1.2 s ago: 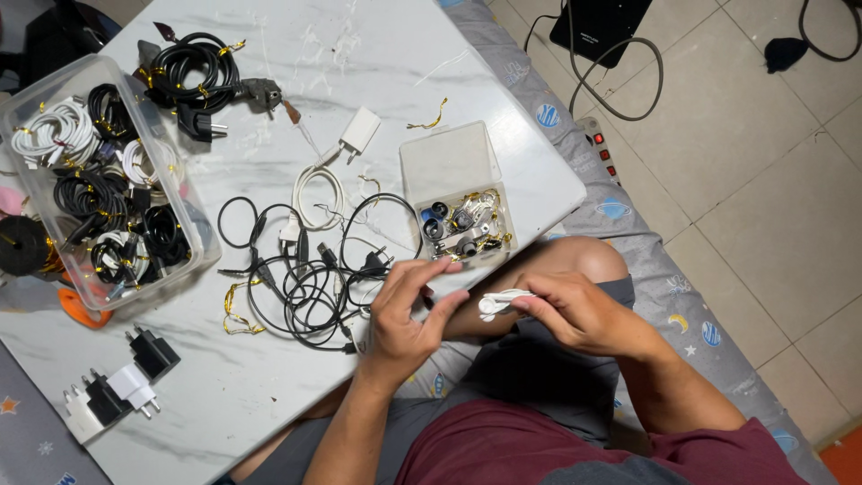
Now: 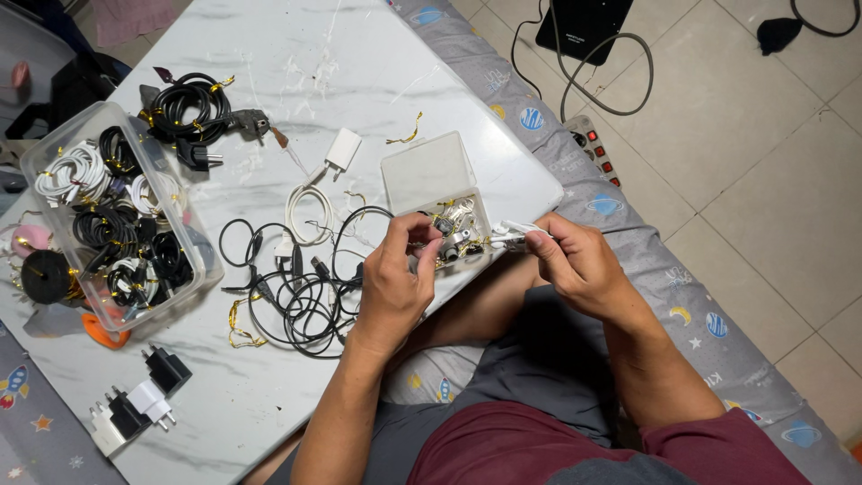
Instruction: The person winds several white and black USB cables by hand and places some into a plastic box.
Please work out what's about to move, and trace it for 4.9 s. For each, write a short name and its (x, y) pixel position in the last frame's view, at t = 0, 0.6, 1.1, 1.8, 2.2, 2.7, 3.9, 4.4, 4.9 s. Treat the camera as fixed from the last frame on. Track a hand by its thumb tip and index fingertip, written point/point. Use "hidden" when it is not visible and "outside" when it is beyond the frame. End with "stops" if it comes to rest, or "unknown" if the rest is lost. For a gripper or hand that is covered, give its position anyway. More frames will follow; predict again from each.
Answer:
white coiled earphones: (512, 234) (470, 225) (450, 241) (445, 235) (430, 253) (418, 266) (412, 311) (416, 309) (422, 295)
gold twist tie: hidden hidden hidden (438, 310) (418, 312) hidden hidden (405, 312) hidden
left hand: (436, 241)/(427, 222) (454, 285)/(448, 267) (448, 314)/(444, 311) (427, 318)/(425, 314) (419, 315)/(413, 306) (419, 307)/(412, 301) (410, 309)/(392, 309) (400, 302)/(405, 299) (400, 297)/(394, 297)
right hand: (532, 234)/(527, 249) (474, 234)/(475, 245) (455, 250)/(461, 255) (463, 249)/(459, 261) (439, 262)/(443, 270) (426, 274)/(426, 270) (424, 298)/(414, 288) (425, 305)/(415, 296) (427, 292)/(414, 287)

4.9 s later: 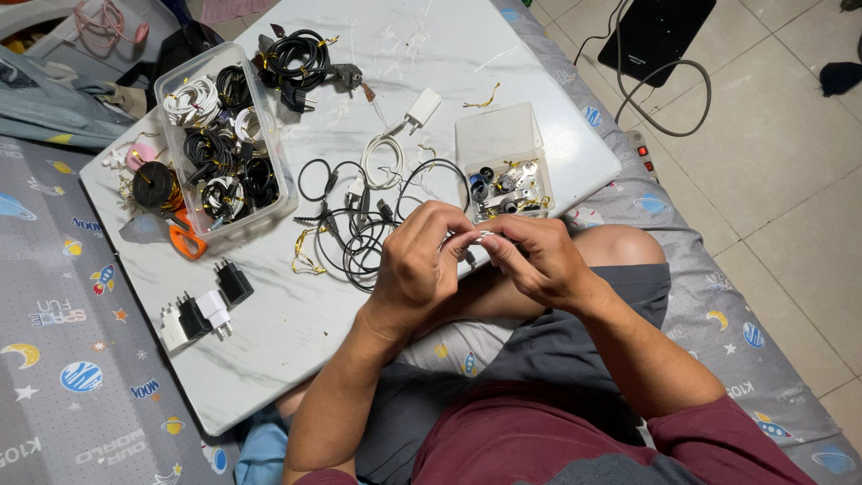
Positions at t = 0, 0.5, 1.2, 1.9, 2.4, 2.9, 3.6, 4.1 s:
white coiled earphones: (482, 237) (491, 237) (504, 237) (486, 243) (484, 234) (489, 243) (479, 249) (479, 275)
gold twist tie: hidden hidden hidden (481, 230) (466, 218) (471, 237) (454, 253) (465, 284)
left hand: (465, 231)/(462, 227) (476, 219)/(468, 218) (477, 225)/(468, 223) (468, 225)/(471, 222) (467, 227)/(458, 208) (461, 247)/(436, 211) (447, 249)/(441, 230) (439, 288)/(456, 278)
right hand: (485, 239)/(473, 234) (489, 229)/(484, 216) (481, 243)/(487, 225) (494, 245)/(495, 229) (482, 239)/(481, 229) (483, 249)/(490, 231) (479, 256)/(479, 239) (485, 276)/(479, 257)

